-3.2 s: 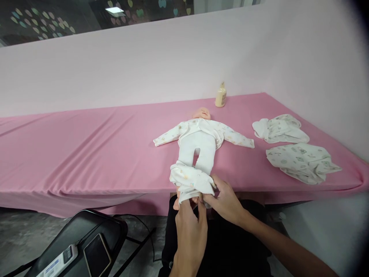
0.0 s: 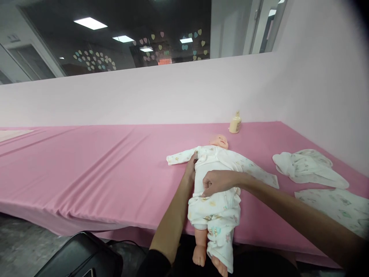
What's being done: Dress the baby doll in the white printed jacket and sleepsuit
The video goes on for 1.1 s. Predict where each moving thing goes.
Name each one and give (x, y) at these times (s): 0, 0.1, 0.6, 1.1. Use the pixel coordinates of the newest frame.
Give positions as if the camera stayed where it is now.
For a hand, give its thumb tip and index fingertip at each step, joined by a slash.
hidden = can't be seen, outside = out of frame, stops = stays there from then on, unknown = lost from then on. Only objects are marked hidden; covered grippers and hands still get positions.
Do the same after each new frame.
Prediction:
white printed baby pants: (214, 214) (215, 214) (215, 210) (218, 195)
left hand: (197, 151)/(203, 155) (198, 150)/(204, 154) (205, 149)/(207, 152) (206, 152)/(207, 154)
right hand: (204, 197)/(211, 194) (204, 197)/(213, 194) (199, 189)/(206, 186) (211, 153)/(215, 157)

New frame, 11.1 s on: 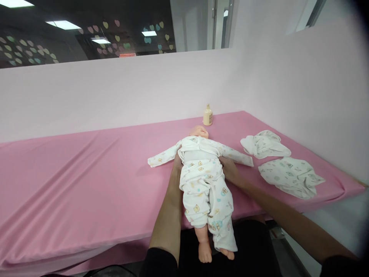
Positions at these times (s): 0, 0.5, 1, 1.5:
right hand: (218, 165)/(219, 168) (191, 159)/(194, 161) (184, 163)/(187, 163) (186, 149)/(190, 152)

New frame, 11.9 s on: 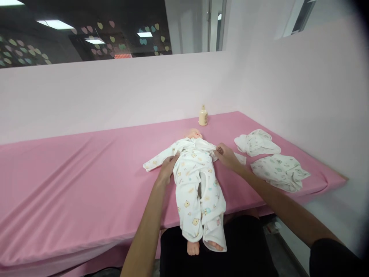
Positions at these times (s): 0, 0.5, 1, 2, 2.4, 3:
white printed baby jacket: (195, 147) (195, 151) (194, 155) (193, 159) (193, 160) (193, 164)
left hand: (175, 152)/(178, 153) (177, 154)/(175, 156) (172, 173)/(172, 175) (174, 179)/(176, 172) (171, 180)/(175, 175) (174, 201)/(177, 204)
right hand: (215, 151)/(218, 153) (215, 164)/(219, 163) (217, 171)/(217, 171) (208, 171)/(209, 175) (214, 174)/(213, 172) (215, 172)/(215, 170)

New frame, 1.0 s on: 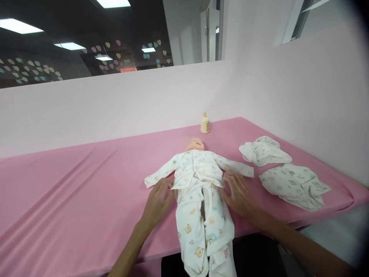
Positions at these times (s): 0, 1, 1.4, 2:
white printed baby jacket: (197, 168) (196, 172) (196, 173) (196, 178)
left hand: (172, 189)/(173, 191) (175, 196)/(178, 187) (172, 197)/(177, 191) (175, 221)/(179, 224)
right hand: (222, 187)/(222, 186) (212, 187)/(214, 191) (219, 190)/(218, 188) (221, 188)/(220, 184)

